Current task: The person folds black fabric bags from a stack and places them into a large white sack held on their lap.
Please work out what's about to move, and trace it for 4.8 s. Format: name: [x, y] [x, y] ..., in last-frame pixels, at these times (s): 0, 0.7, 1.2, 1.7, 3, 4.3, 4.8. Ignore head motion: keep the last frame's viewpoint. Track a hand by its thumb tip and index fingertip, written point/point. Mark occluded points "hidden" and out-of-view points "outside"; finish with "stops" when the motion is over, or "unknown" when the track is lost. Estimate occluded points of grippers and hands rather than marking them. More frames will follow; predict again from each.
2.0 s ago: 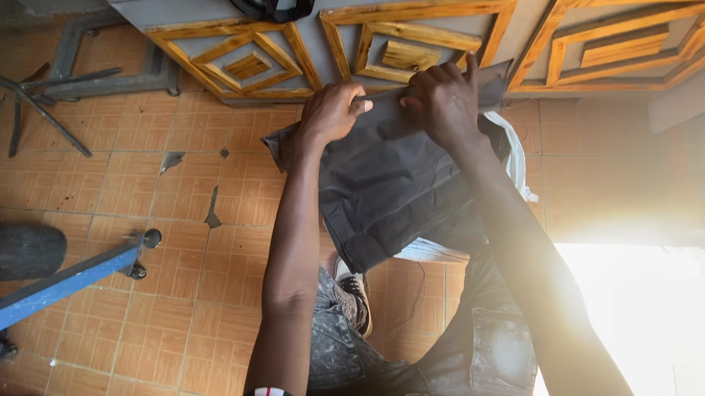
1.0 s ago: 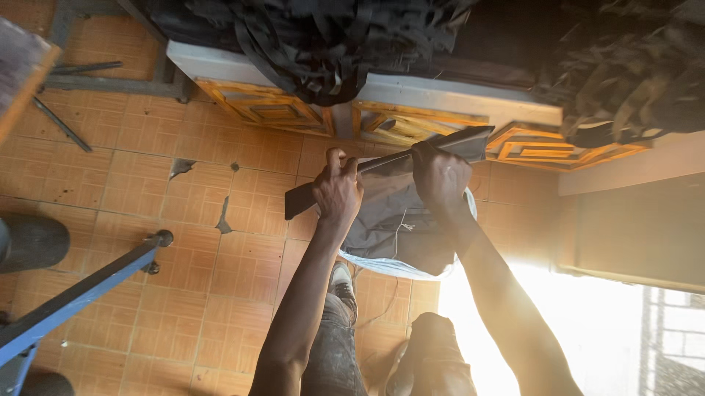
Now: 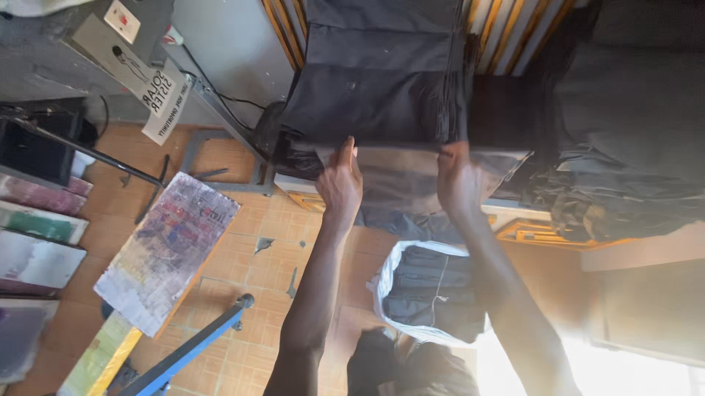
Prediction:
black fabric bag: [402, 181] [368, 122] [375, 119] [378, 115] [373, 102] [373, 88] [380, 94]
left hand: [353, 154]/[351, 140] [341, 61]/[319, 17] [352, 45]/[329, 3] [363, 40]/[349, 5] [404, 101]/[402, 79] [413, 148]/[418, 121] [364, 126]/[349, 102]
right hand: [442, 154]/[446, 158] [383, 59]/[396, 27] [390, 36]/outside [401, 35]/[430, 10] [414, 99]/[439, 89] [413, 98]/[420, 86] [402, 122]/[434, 114]

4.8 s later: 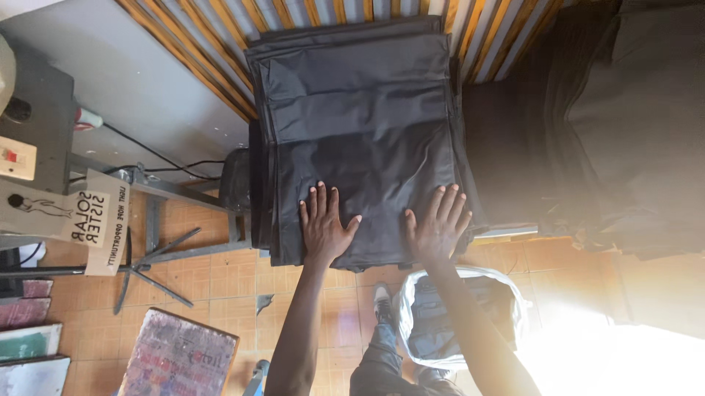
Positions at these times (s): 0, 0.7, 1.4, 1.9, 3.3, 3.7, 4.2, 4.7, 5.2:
left hand: [361, 219]/[334, 191] [372, 215]/[356, 183] [378, 213]/[361, 187] [376, 239]/[367, 212] [452, 368]/[453, 366] [473, 392]/[471, 385] [461, 346]/[462, 342] [441, 306]/[442, 299] [432, 297]/[430, 290]
right hand: [406, 208]/[441, 189] [390, 197]/[412, 170] [373, 200]/[394, 176] [374, 238]/[394, 207] [448, 356]/[456, 351] [478, 392]/[488, 392] [464, 348]/[472, 358] [448, 319]/[447, 312] [445, 303]/[445, 293]

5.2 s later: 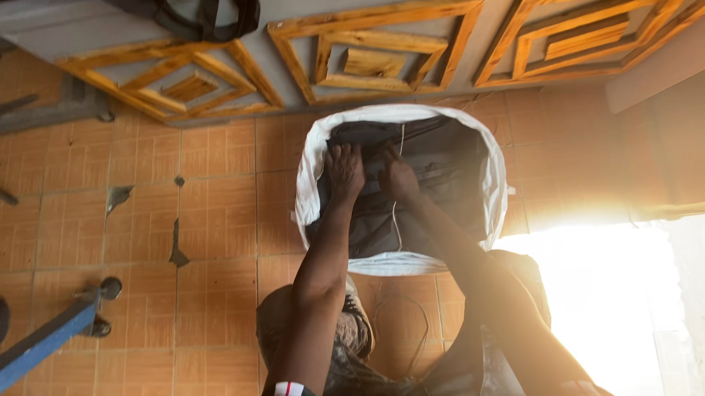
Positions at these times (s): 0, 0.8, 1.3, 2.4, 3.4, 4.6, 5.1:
black fabric bag: hidden [394, 147] [386, 153] [348, 160] [404, 185] [404, 207] [407, 211]
left hand: [359, 161]/[355, 146] [373, 155]/[372, 156] [355, 181]/[329, 161] [292, 160]/[288, 170] [393, 180]/[374, 162] [391, 194]/[389, 188] [378, 173]/[372, 187]
right hand: [380, 168]/[379, 149] [381, 191]/[397, 159] [380, 203]/[382, 186] [384, 197]/[390, 170] [420, 146]/[415, 142] [422, 191]/[423, 183] [418, 213]/[415, 188]

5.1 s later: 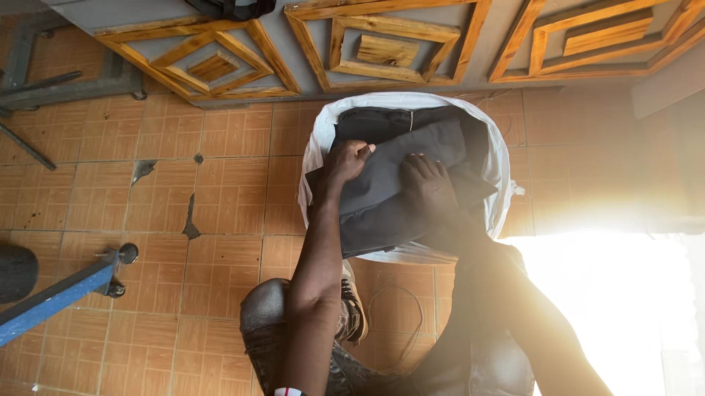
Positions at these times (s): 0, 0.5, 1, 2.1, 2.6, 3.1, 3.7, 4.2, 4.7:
black fabric bag: [397, 187] [387, 189] [398, 185] [389, 171] [369, 138] outside hidden hidden hidden
left hand: [372, 147]/[366, 161] [380, 151]/[376, 134] [380, 174]/[392, 122] [363, 97]/[355, 102] [329, 68]/[328, 83] outside unknown
right hand: [408, 189]/[406, 165] [400, 138]/[401, 135] [405, 132]/[402, 114] [387, 102]/[412, 108] [359, 66]/[360, 72] outside unknown

